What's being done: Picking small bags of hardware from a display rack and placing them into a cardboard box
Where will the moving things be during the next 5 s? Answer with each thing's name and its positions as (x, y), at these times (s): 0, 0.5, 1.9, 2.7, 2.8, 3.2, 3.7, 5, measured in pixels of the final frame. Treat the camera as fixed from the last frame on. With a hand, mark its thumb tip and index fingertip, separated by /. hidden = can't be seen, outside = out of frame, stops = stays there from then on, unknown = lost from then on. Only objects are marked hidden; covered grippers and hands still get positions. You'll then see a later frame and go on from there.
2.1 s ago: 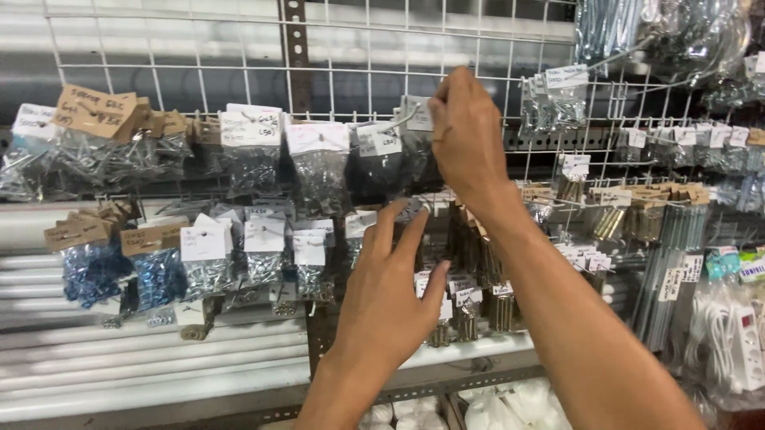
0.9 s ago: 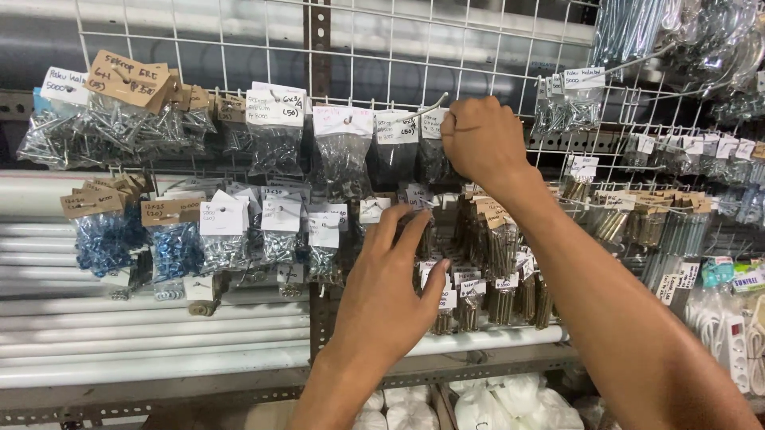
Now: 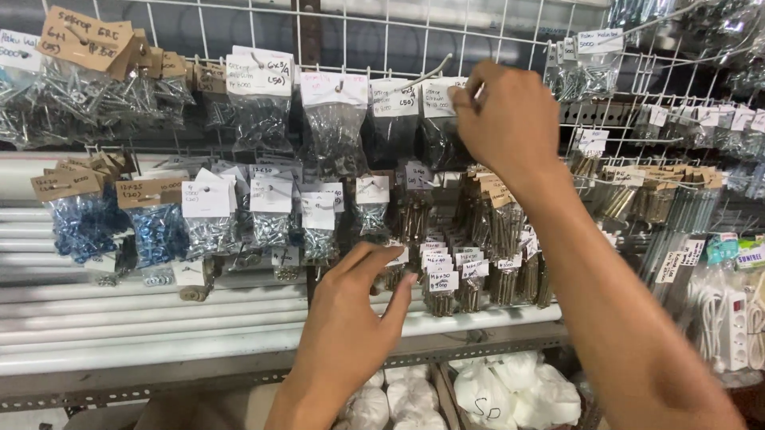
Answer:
hook of silver screw bags with brown cards: (372, 211) (372, 211) (363, 202) (369, 203) (374, 212) (374, 250) (372, 368) outside
small silver screw bag with white label: (372, 205) (372, 205) (365, 200) (370, 203) (378, 209) (381, 253) (406, 377) outside
left hand: (410, 276)/(404, 248) (397, 286)/(388, 256) (373, 246)/(379, 248) (379, 243)/(368, 240) (382, 257)/(367, 243) (382, 302)/(368, 273) (338, 403)/(302, 326) outside
right hand: (460, 95)/(466, 105) (417, 212)/(448, 195) (383, 189)/(371, 178) (392, 180)/(385, 170) (398, 194)/(391, 185) (401, 243)/(397, 232) (448, 351)/(438, 344) outside

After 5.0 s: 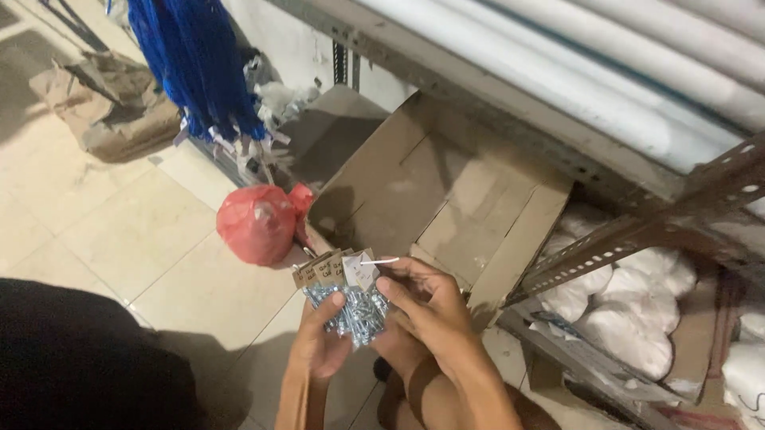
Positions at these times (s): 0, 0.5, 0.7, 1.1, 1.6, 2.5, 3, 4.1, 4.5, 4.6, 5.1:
hook of silver screw bags with brown cards: (343, 296) (328, 315) (325, 322) (321, 332) (323, 328) (350, 329) (352, 332) (361, 331) (370, 329) (380, 333) outside
small silver screw bag with white label: (368, 299) (353, 315) (352, 312) (361, 319) (423, 289) (416, 284) (416, 284) (416, 284) (416, 284) hidden hidden
small silver screw bag with white label: hidden hidden hidden (342, 332) (345, 328) (378, 336) (386, 332) hidden hidden hidden hidden
left hand: (344, 296)/(349, 269) (333, 312)/(338, 281) (330, 318)/(333, 287) (328, 327)/(337, 298) (333, 312)/(333, 310) (369, 317)/(360, 313) (372, 319)/(364, 314) (382, 327)/(365, 301) (391, 338)/(371, 286) (399, 344)/(371, 280) outside/(734, 245)
right hand: (377, 284)/(373, 270) (364, 292)/(364, 285) (358, 301)/(358, 290) (366, 307)/(367, 299) (434, 277)/(432, 269) (389, 322)/(388, 311) (403, 316)/(397, 310) (420, 316)/(403, 299) (429, 313)/(415, 302) (446, 321)/(430, 308) unknown

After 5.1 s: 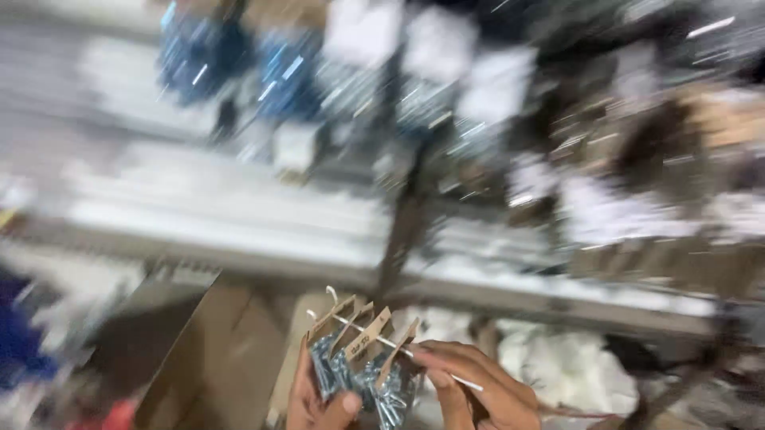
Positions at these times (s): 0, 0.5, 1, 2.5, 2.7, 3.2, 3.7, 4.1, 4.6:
hook of silver screw bags with brown cards: (362, 361) outside outside outside outside outside outside outside outside
left hand: (356, 394)/(334, 317) outside/(693, 125) outside outside outside outside outside outside outside/(734, 40)
right hand: (436, 359)/(417, 353) outside outside outside outside outside outside outside outside

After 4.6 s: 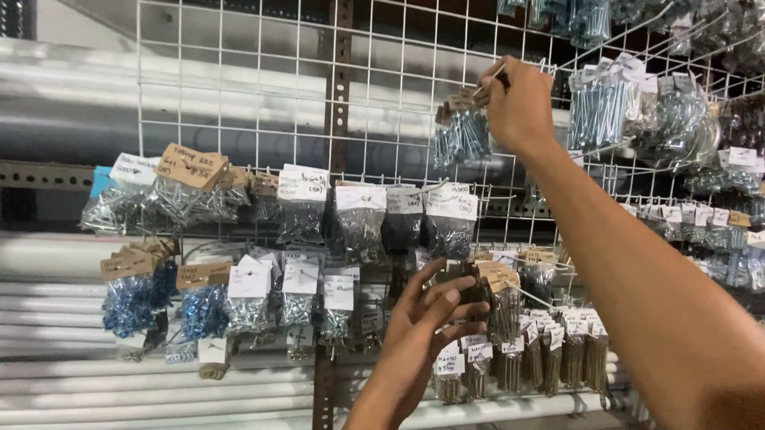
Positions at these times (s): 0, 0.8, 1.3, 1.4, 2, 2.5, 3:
long hook of black screw bags with white labels: (403, 217) (403, 217) (403, 217) (403, 217) (408, 214) (415, 194) (460, 251)
left hand: (454, 294)/(446, 258) (472, 293)/(456, 256) (462, 279)/(450, 252) (456, 278)/(444, 251) (416, 280)/(406, 256) (432, 269)/(412, 232) (437, 333)/(391, 268)
right hand: (486, 78)/(480, 88) (498, 104)/(491, 105) (484, 195)/(474, 190) (478, 197)/(471, 193) (433, 193)/(420, 187) (458, 169)/(439, 166) (572, 216)/(534, 221)

